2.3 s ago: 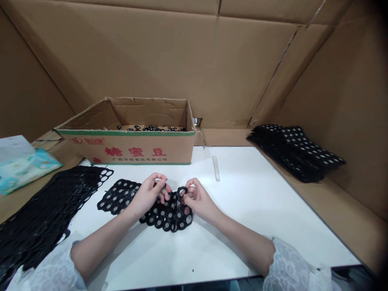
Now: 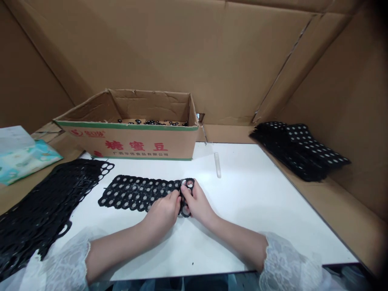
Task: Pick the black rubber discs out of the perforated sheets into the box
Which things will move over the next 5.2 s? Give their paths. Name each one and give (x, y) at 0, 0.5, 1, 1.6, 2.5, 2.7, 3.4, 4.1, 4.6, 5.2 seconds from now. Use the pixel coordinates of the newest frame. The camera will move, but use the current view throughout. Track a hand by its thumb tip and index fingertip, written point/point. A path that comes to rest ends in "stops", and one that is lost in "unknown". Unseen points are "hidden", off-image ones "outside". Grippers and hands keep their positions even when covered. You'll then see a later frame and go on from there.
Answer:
black perforated rubber sheet: (147, 195) (150, 192) (156, 192) (154, 196) (155, 198) (158, 201) (157, 197) (153, 195) (155, 196) (163, 199)
small black rubber ring: hidden hidden hidden hidden hidden (158, 170) (173, 195) hidden hidden hidden
left hand: (179, 199)/(179, 202) (125, 139)/(123, 154) (143, 93)/(137, 94) (184, 192)/(181, 192) (169, 179)/(169, 185) (160, 173)/(160, 176) (175, 195)/(174, 196) (185, 208)/(178, 206) (181, 190)/(177, 193) (146, 88)/(142, 102)
right hand: (183, 186)/(185, 188) (186, 182)/(187, 180) (191, 179)/(192, 182) (182, 188)/(185, 189) (183, 188)/(186, 190) (184, 186)/(187, 189) (182, 196)/(185, 194) (178, 196)/(187, 190) (180, 193)/(184, 185) (192, 197)/(198, 188)

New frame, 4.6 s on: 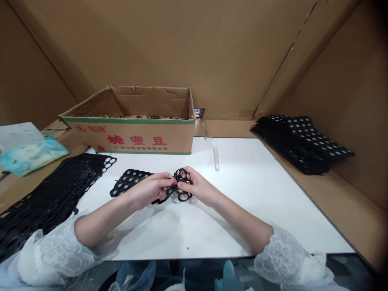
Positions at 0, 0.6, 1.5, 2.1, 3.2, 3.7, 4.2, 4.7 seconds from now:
black perforated rubber sheet: (153, 186) (161, 189) (162, 194) (162, 194) (160, 188) (161, 188) (164, 187) (164, 184)
left hand: (177, 180)/(173, 184) (142, 83)/(139, 97) (168, 169)/(172, 172) (180, 194)/(182, 183) (179, 196)/(179, 193) (173, 183)/(172, 187) (165, 182)/(171, 178) (176, 191)/(178, 187)
right hand: (176, 184)/(181, 177) (188, 188)/(195, 180) (181, 183)/(180, 186) (177, 189)/(181, 183) (177, 183)/(181, 183) (177, 186)/(181, 182) (176, 190)/(181, 186) (178, 186)/(182, 183)

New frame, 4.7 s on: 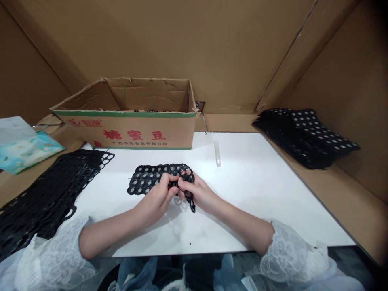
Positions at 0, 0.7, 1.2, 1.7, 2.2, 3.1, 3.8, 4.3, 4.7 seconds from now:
black perforated rubber sheet: (164, 180) (165, 178) (171, 180) (169, 178) (170, 184) (170, 180) (170, 183) (167, 188) (172, 189)
left hand: (176, 188)/(179, 183) (148, 154)/(155, 148) (141, 94)/(134, 89) (181, 183)/(183, 174) (148, 149)/(151, 154) (177, 186)/(175, 193) (175, 180)/(180, 177) (140, 127)/(145, 126) unknown
right hand: (179, 182)/(183, 179) (183, 184)/(186, 179) (186, 180)/(190, 182) (181, 178)/(179, 176) (179, 183)/(181, 185) (179, 181)/(183, 179) (177, 183)/(178, 192) (180, 179)/(181, 190) (185, 182)/(192, 185)

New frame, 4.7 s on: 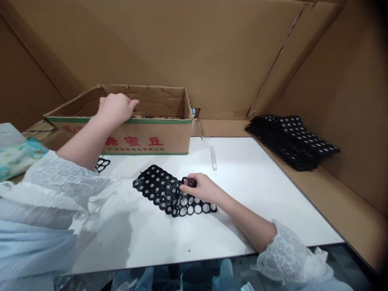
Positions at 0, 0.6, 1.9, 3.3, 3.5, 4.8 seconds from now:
right hand: (183, 186)/(190, 190) (178, 185)/(181, 188) (178, 187)/(178, 188) (181, 197)/(177, 193) (182, 188)/(184, 190) (179, 192)/(180, 195)

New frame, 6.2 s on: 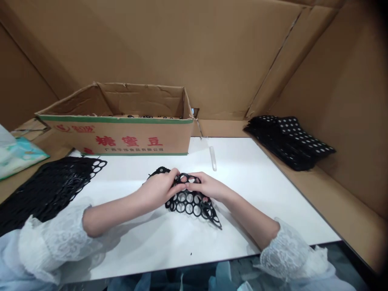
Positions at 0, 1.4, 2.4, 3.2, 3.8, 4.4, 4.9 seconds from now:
black perforated rubber sheet: (184, 196) (183, 199) (189, 206) (195, 214) (190, 214) (190, 216) (193, 210)
left hand: (184, 180)/(179, 178) (179, 188)/(176, 190) (181, 185)/(176, 187) (153, 120)/(147, 119) (182, 181)/(181, 181) (181, 181)/(179, 183) (124, 91)/(116, 97)
right hand: (184, 185)/(181, 183) (179, 187)/(179, 189) (180, 183)/(180, 189) (181, 181)/(181, 195) (182, 182)/(178, 196) (179, 185)/(179, 195) (182, 181)/(186, 186)

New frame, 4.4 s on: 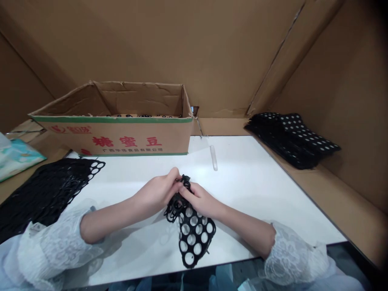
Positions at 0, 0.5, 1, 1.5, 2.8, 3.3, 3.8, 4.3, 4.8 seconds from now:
black perforated rubber sheet: (191, 219) (194, 212) (193, 220) (195, 215) (191, 219) (193, 218) (181, 211) (182, 221) (189, 219)
left hand: (181, 183)/(179, 185) (120, 90)/(112, 96) (179, 182)/(180, 180) (160, 160)/(162, 162) (178, 188)/(183, 184) (147, 146)/(149, 145) (134, 93)/(129, 95) (178, 190)/(183, 184) (180, 184)/(181, 187)
right hand: (179, 187)/(179, 197) (182, 182)/(187, 187) (180, 187)/(174, 183) (180, 189)/(187, 195) (178, 188)/(178, 191) (182, 189)/(182, 193) (177, 194)/(173, 199) (178, 194)/(175, 195) (182, 186)/(181, 191)

